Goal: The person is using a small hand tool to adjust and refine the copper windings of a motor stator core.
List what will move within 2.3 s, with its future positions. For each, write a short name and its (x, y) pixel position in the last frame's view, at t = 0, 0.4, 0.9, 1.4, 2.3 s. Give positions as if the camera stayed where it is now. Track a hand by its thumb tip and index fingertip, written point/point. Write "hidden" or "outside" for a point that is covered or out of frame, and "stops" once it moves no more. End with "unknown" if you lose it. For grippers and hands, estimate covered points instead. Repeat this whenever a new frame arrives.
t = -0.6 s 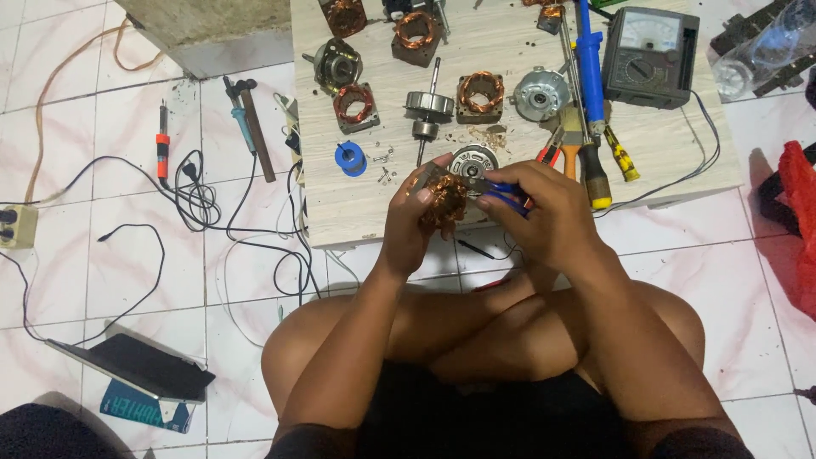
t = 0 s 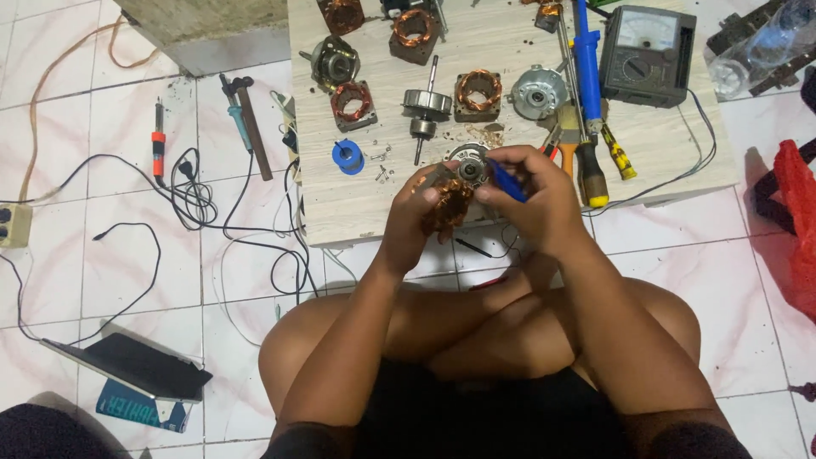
copper-wound motor stator: (446, 199) (443, 196) (420, 182) stops
blue-handled cutting pliers: (502, 179) (496, 182) (497, 188) (487, 193) (494, 180)
left hand: (433, 190)/(454, 160) (470, 209)/(452, 156) (440, 196)/(416, 147) (456, 202)/(426, 150) (388, 166)/(426, 148)
right hand: (477, 196)/(490, 157) (475, 195)/(483, 165) (482, 197)/(488, 167) (473, 199)/(475, 168) (482, 190)/(486, 155)

